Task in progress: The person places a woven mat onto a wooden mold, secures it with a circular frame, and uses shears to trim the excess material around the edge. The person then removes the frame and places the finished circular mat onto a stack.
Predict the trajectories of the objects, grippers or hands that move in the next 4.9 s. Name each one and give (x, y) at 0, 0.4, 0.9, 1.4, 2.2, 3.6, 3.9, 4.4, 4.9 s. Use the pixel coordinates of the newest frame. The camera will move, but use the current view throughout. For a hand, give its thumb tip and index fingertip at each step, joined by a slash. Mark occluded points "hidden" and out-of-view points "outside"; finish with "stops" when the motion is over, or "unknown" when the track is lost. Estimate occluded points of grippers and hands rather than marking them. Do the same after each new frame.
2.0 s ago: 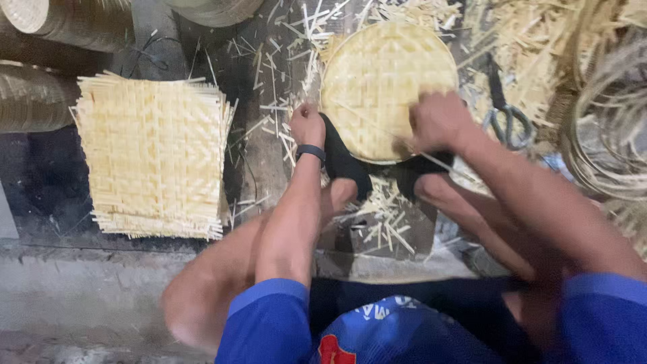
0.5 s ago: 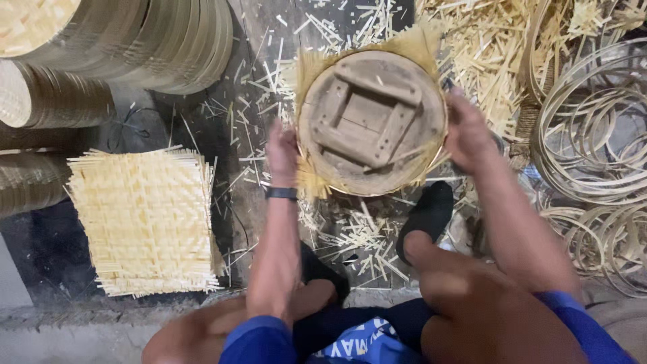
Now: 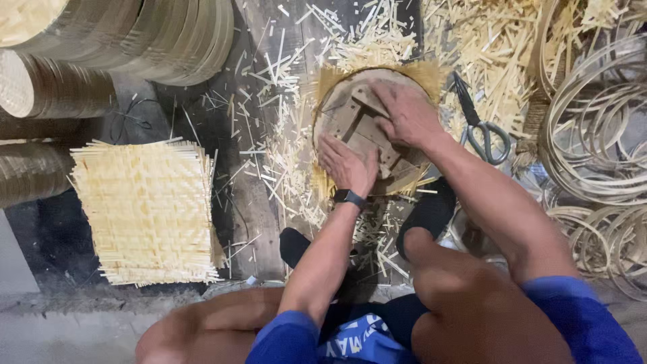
round wooden mold: (374, 129) (376, 146) (374, 145) (368, 136) stops
round woven bamboo tray with rim: (375, 127) (376, 144) (374, 143) (368, 135) stops
large metal shears: (475, 121) (475, 121) (468, 117) (456, 127) (450, 120) (450, 108) (428, 97) (428, 103) (449, 105)
left hand: (369, 147)/(324, 133) (363, 160)/(328, 128) (410, 135)/(360, 110) (404, 159)/(389, 108) (393, 170)/(399, 115) (406, 162)/(376, 124) (406, 164)/(379, 124) (389, 182)/(384, 135) (377, 176)/(378, 134)
right hand: (378, 121)/(374, 80) (387, 142)/(385, 102) (470, 156)/(495, 135) (455, 150)/(473, 134) (453, 135)/(469, 126) (456, 117)/(470, 115) (444, 104)/(454, 98) (445, 111)/(459, 110) (459, 118)/(475, 113)

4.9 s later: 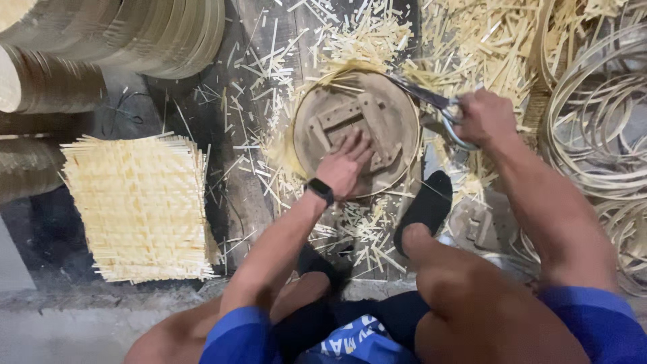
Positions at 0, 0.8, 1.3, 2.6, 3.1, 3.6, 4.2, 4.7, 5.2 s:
round wooden mold: (357, 133) (360, 140) (363, 140) (363, 135) (369, 141) (368, 141) (367, 139) (363, 139) (374, 143)
round woven bamboo tray with rim: (357, 133) (360, 140) (363, 140) (363, 135) (369, 141) (368, 141) (367, 139) (363, 139) (374, 143)
large metal shears: (443, 105) (428, 102) (448, 110) (447, 108) (452, 114) (447, 108) (428, 97) (481, 71) (482, 102)
left hand: (369, 177)/(371, 134) (394, 166)/(374, 119) (380, 180)/(387, 132) (397, 172)/(382, 127) (382, 178)/(390, 141) (402, 146)/(363, 112) (410, 156)/(382, 114) (386, 110)/(374, 96) (402, 88)/(392, 76)
right hand: (453, 119)/(468, 114) (447, 114)/(458, 110) (452, 123)/(468, 113) (466, 106)/(475, 100) (459, 125)/(479, 115) (457, 127)/(483, 105) (441, 114)/(456, 98) (479, 99)/(498, 95) (429, 137)/(435, 139)

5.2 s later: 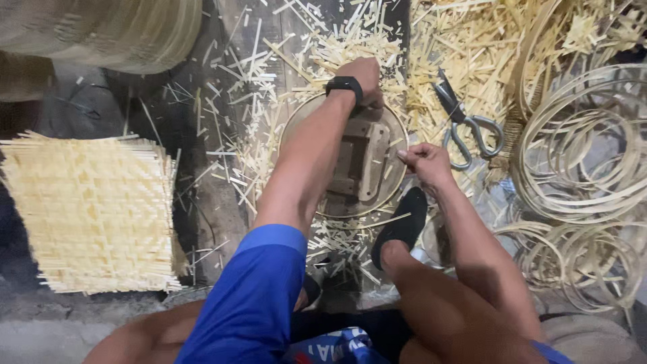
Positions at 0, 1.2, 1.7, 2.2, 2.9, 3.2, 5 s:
round wooden mold: (346, 154) (342, 126) (347, 129) (416, 183) hidden hidden (343, 125)
round woven bamboo tray with rim: (346, 154) (342, 129) (348, 138) (336, 118) (338, 133) (341, 134) hidden
left hand: (377, 102)/(368, 88) (322, 192)/(319, 197) (304, 173)/(293, 167) (276, 149)/(268, 128) (265, 91)/(263, 95) (383, 189)/(368, 153) (66, 78)/(21, 55)
right hand: (399, 152)/(404, 153) (387, 174)/(389, 176) (357, 169)/(368, 143) (482, 175)/(443, 152) (404, 188)/(390, 189) (393, 204)/(393, 209) (387, 192)/(390, 193)

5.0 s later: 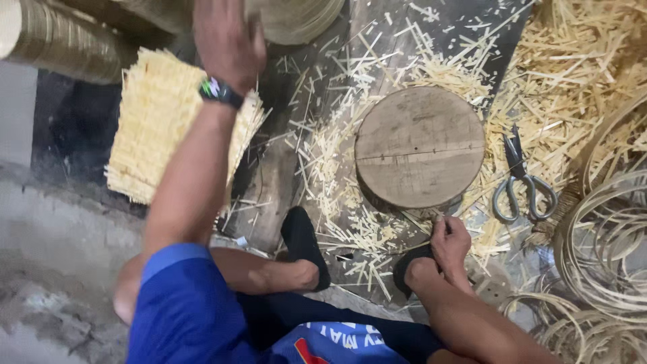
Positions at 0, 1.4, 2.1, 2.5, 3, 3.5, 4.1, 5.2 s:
square woven bamboo mat: (172, 129) (400, 140) (432, 148) (443, 147) (430, 147) (410, 135) (420, 152) (420, 152)
left hand: (252, 23)/outside (390, 228)/(394, 218) (362, 149)/(353, 143) (372, 162)/(367, 158) (366, 151)/(357, 144) (345, 145)/(328, 140) (359, 136)/(325, 107) (360, 141)/(349, 122)
right hand: (440, 219)/(441, 222) (492, 197)/(487, 193) (479, 195)/(499, 191) (418, 189)/(427, 164) (418, 190)/(425, 162) (575, 221)/(612, 217) outside outside

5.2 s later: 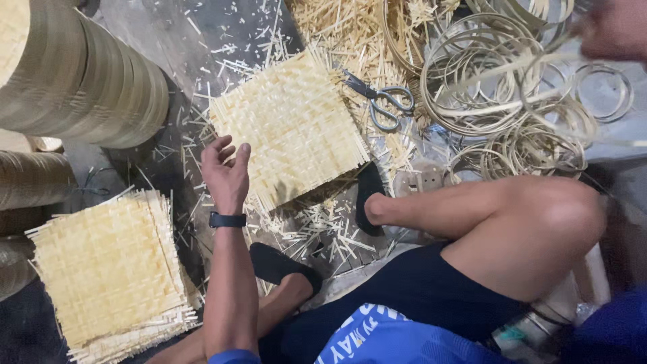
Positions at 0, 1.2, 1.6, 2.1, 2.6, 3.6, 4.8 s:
square woven bamboo mat: (288, 129) (288, 129) (288, 129) (288, 129) (288, 129) (288, 129) (301, 98)
bamboo hoop: (536, 81) (293, 120) (302, 141) (305, 121) (308, 125) (311, 120) (308, 108)
left hand: (245, 146)/(228, 139) (190, 139)/(223, 145) (196, 135)/(215, 159) (231, 142)/(234, 139) (259, 151)/(250, 144) (257, 145)/(254, 142) (281, 57)/(280, 72)
right hand: (556, 42)/(557, 39) (371, 55)/(366, 66) (344, 86)/(331, 75) (362, 98)/(363, 83) (364, 106)/(359, 98) (364, 104)/(363, 100) (296, 50)/(299, 54)

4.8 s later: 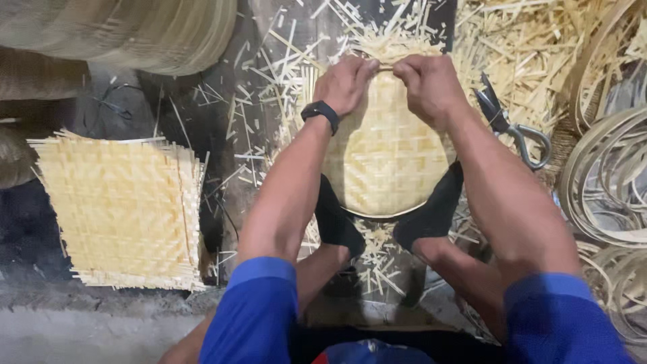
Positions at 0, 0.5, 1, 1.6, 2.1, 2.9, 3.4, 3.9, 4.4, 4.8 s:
round wooden mold: hidden hidden hidden hidden hidden (383, 159) (382, 165) (370, 157) (371, 161) (373, 165)
large metal shears: (505, 125) (505, 125) (505, 125) (505, 125) (505, 125) (505, 125) (485, 130) (453, 151) (438, 126) (437, 127)
square woven bamboo mat: (384, 140) (384, 132) (379, 143) (374, 147) (373, 159) (384, 157) (381, 162) (371, 155) (372, 159) (373, 166)
bamboo hoop: (384, 142) (384, 133) (379, 144) (374, 148) (373, 160) (385, 162) (383, 165) (371, 156) (372, 160) (373, 166)
left hand: (372, 63)/(362, 76) (368, 51)/(357, 65) (309, 79)/(304, 74) (305, 125)/(305, 125) (283, 161)/(284, 160) (297, 149)/(310, 143) (400, 129)/(340, 140) (408, 166)/(387, 135) (409, 174)/(390, 136) (401, 196)/(404, 151)
right hand: (397, 64)/(398, 66) (435, 69)/(430, 85) (316, 78)/(340, 89) (384, 113)/(390, 86) (473, 195)/(479, 183) (468, 142)/(443, 147) (490, 163)/(508, 150) (450, 173)/(474, 151) (448, 141)/(470, 130) (445, 147)/(471, 131)

